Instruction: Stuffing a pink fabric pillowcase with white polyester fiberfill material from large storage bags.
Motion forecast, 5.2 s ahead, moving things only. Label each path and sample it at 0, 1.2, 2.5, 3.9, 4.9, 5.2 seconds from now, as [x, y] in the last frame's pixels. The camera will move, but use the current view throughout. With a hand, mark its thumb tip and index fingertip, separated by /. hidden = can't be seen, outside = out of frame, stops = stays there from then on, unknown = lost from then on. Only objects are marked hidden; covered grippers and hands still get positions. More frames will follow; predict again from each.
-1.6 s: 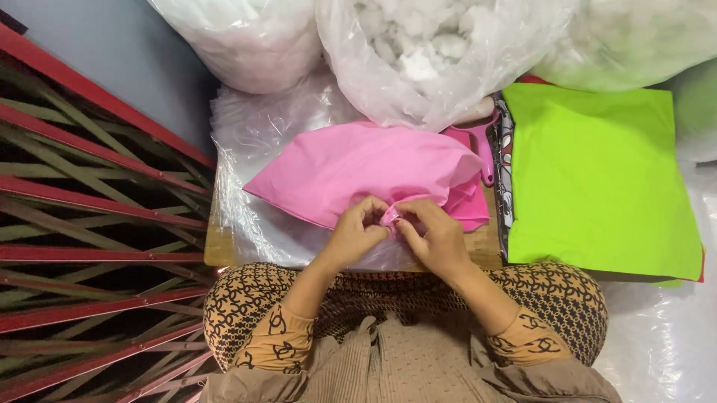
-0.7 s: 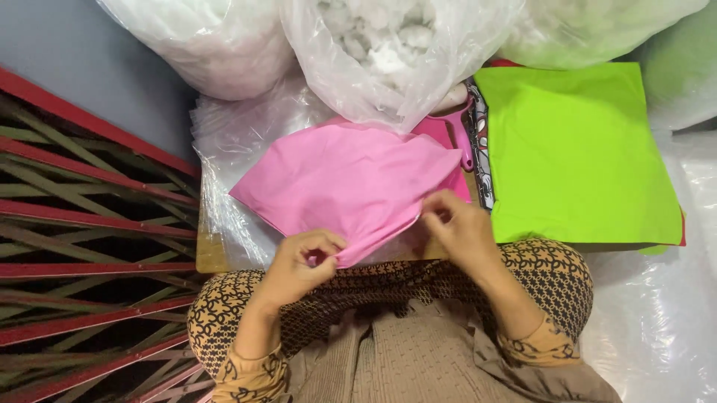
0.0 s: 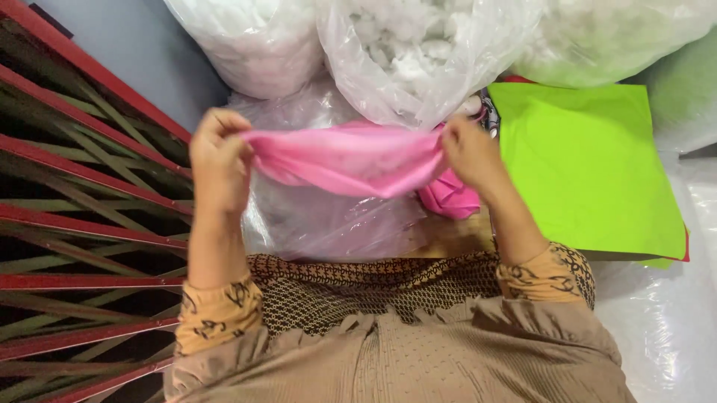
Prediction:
pink fabric pillowcase: [350, 160] [412, 181] [406, 188] [385, 195] [410, 189] [419, 177]
left hand: [250, 142]/[247, 127] [323, 176]/[333, 181] [345, 178]/[346, 163] [306, 165]/[328, 171] [347, 172]/[356, 182] [343, 162]/[355, 160]
right hand: [440, 141]/[441, 145] [517, 156]/[518, 161] [463, 184]/[470, 158] [459, 192]/[451, 192] [476, 157]/[464, 153] [501, 157]/[517, 151]

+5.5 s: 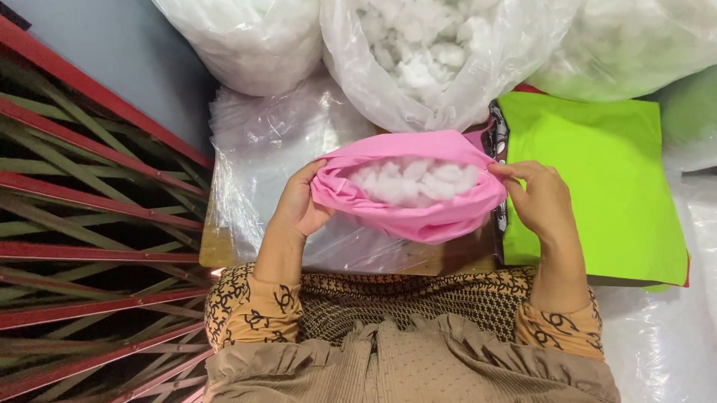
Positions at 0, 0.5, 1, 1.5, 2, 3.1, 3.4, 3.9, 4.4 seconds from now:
pink fabric pillowcase: [409, 187] [415, 195] [421, 211] [410, 206] [418, 197] [416, 183] [411, 190] [412, 190] [415, 203]
left hand: [326, 164]/[341, 163] [359, 191]/[336, 166] [333, 178]/[338, 182] [327, 169]/[324, 165] [354, 197]/[341, 204] [314, 169]/[322, 181] [324, 171]/[323, 186] [412, 178]/[416, 145] [404, 225]/[394, 181]
right hand: [504, 179]/[490, 169] [491, 165]/[487, 175] [502, 160]/[498, 161] [467, 188]/[481, 176] [495, 177]/[502, 153] [509, 153]/[506, 135] [502, 159]/[497, 144] [415, 176]/[417, 147] [424, 220]/[432, 192]

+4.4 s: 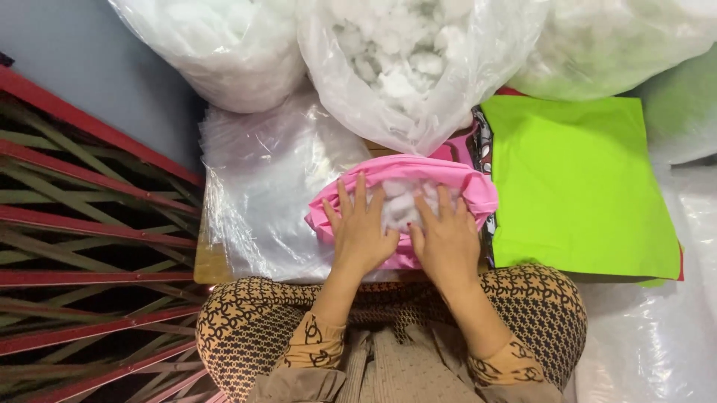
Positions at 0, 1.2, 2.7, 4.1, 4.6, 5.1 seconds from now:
left hand: [393, 232]/[382, 189] [406, 208]/[407, 199] [397, 212]/[395, 179] [396, 202]/[393, 174] [392, 89]/[383, 61] [391, 98]/[399, 100]
right hand: [413, 226]/[420, 198] [414, 208]/[410, 193] [406, 198]/[417, 174] [402, 197]/[417, 164] [407, 87]/[413, 48] [416, 83]/[411, 83]

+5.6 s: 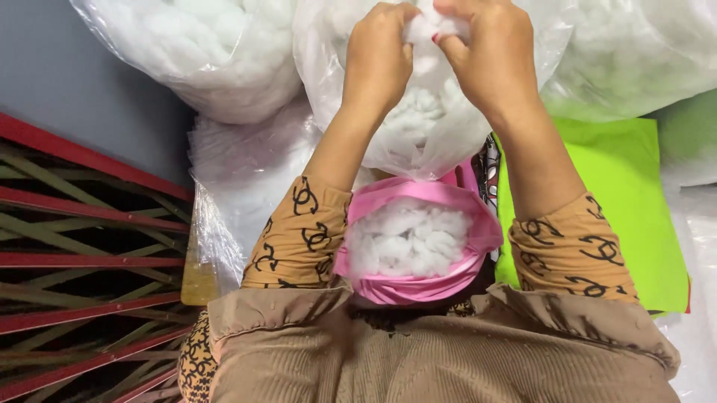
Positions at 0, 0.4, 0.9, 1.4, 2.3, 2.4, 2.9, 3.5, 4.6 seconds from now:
clump of white fiberfill: [428, 28] [410, 195] [402, 228] [402, 234] [404, 239] [411, 238] [419, 239] [416, 239] hidden
left hand: [395, 49]/[419, 24] [382, 204]/[402, 176] [375, 226]/[377, 199] [374, 230]/[362, 220] [401, 256]/[405, 220] [405, 251]/[412, 227] [399, 251]/[395, 218] [388, 261]/[402, 219] [397, 198]/[390, 161]
right hand: [440, 35]/[440, 6] [443, 196]/[431, 167] [430, 233]/[426, 207] [439, 226]/[438, 214] [426, 250]/[409, 219] [431, 247]/[416, 217] [453, 228]/[444, 203] [444, 224]/[442, 207] [426, 201]/[429, 158]

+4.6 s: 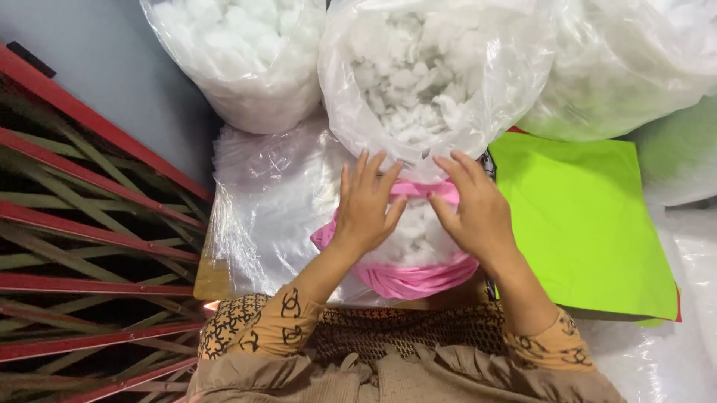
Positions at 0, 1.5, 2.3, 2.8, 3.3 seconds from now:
clump of white fiberfill: hidden [439, 163] [406, 230] [414, 222] [395, 220]
left hand: [406, 197]/[401, 164] [389, 148]/[405, 158] [402, 237]/[394, 215] [371, 205]/[367, 194] [382, 225]/[373, 194]
right hand: [432, 198]/[435, 159] [473, 163]/[463, 153] [406, 236]/[412, 194] [460, 221]/[463, 213] [417, 247]/[412, 199]

